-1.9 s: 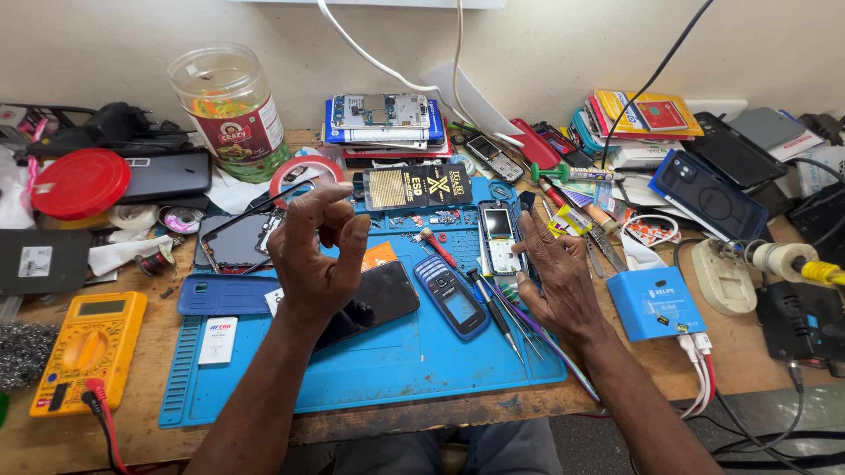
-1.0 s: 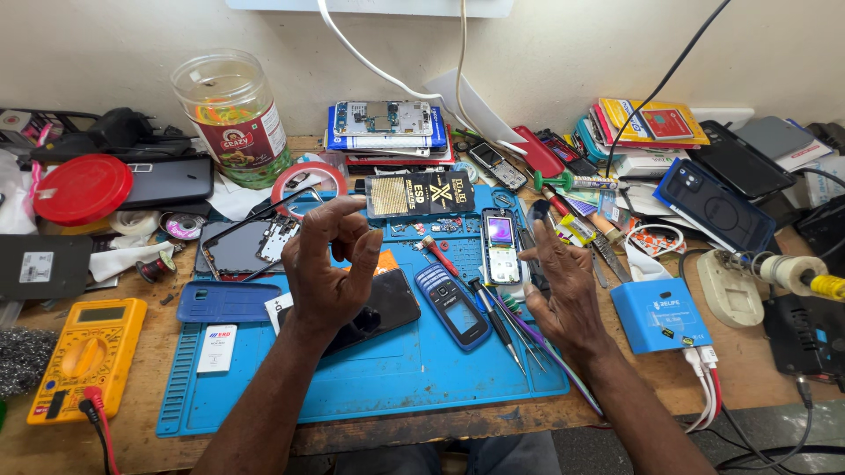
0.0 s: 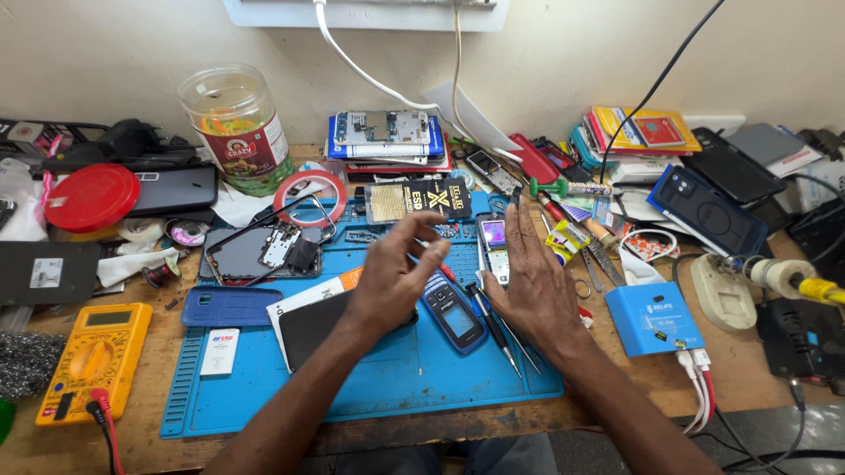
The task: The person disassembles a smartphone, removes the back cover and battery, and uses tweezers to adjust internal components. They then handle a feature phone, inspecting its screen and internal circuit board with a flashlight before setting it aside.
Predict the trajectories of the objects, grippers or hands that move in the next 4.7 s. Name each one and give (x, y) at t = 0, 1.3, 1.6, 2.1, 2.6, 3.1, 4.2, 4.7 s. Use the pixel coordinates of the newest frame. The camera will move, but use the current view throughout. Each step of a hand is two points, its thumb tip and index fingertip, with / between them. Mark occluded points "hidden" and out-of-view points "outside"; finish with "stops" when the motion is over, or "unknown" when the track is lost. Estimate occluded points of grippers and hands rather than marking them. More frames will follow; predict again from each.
feature phone with exposed keypad board: (495, 249) (485, 240) (485, 242) (485, 244) (487, 240) (488, 241) (485, 239) (481, 227)
left hand: (444, 247)/(440, 221) (475, 261)/(466, 220) (477, 262)/(470, 225) (476, 259)/(470, 228) (479, 261)/(469, 221) (480, 261)/(469, 220) (472, 257)/(468, 219) (469, 245)/(463, 212)

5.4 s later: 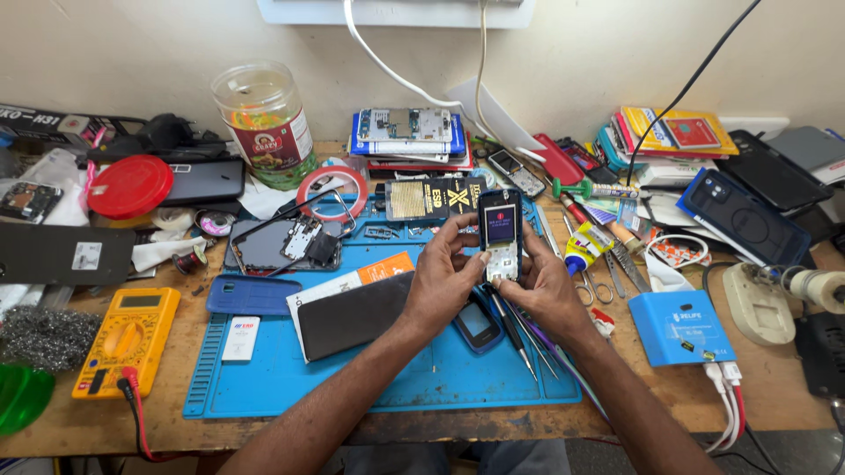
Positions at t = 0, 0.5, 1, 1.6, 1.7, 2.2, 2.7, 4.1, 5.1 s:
right hand: (494, 283)/(508, 219) (496, 277)/(518, 208) (505, 270)/(533, 201) (503, 270)/(530, 202) (503, 271)/(530, 202) (494, 282)/(514, 212) (493, 284)/(497, 236) (503, 267)/(522, 209) (510, 269)/(524, 208)

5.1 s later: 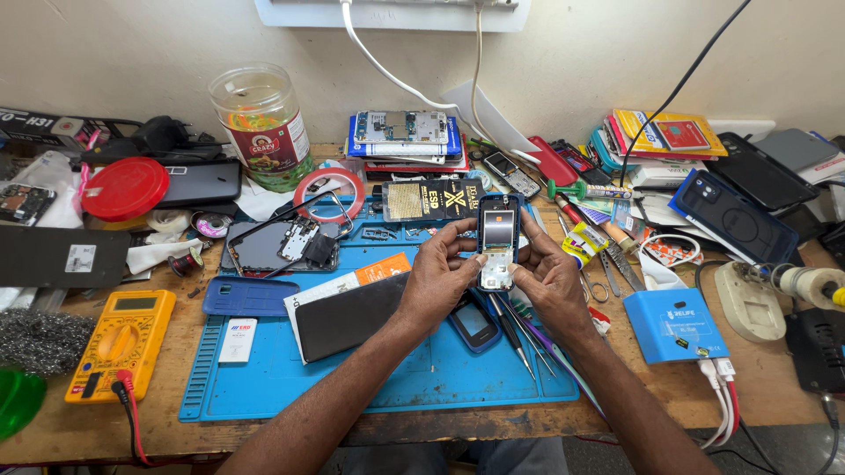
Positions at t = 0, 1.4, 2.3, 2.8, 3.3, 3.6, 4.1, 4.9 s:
left hand: (484, 258)/(478, 222) (481, 266)/(479, 221) (481, 265)/(477, 219) (482, 266)/(479, 221) (480, 265)/(475, 220) (481, 264)/(475, 220) (480, 262)/(473, 221) (482, 262)/(469, 208)

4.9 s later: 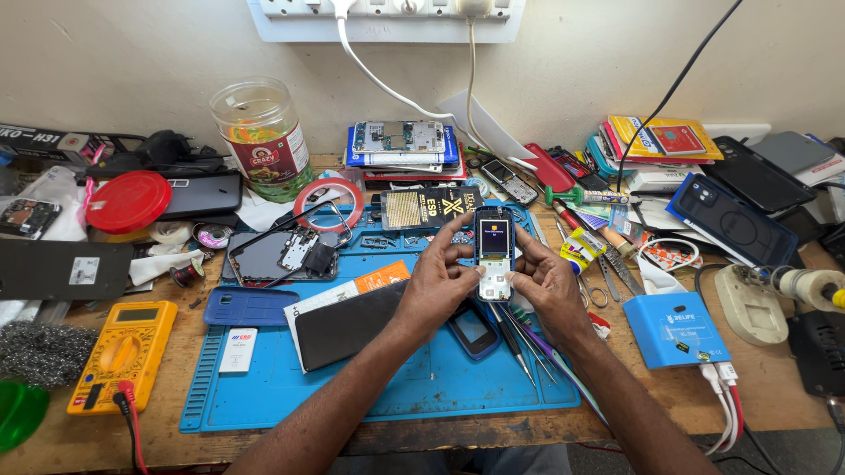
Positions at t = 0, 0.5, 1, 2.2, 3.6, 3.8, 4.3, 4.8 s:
left hand: (484, 269)/(470, 215) (485, 267)/(479, 221) (484, 267)/(477, 223) (492, 275)/(486, 234) stops
right hand: (506, 281)/(509, 224) (505, 284)/(506, 229) (504, 285)/(503, 231) (508, 274)/(504, 241) stops

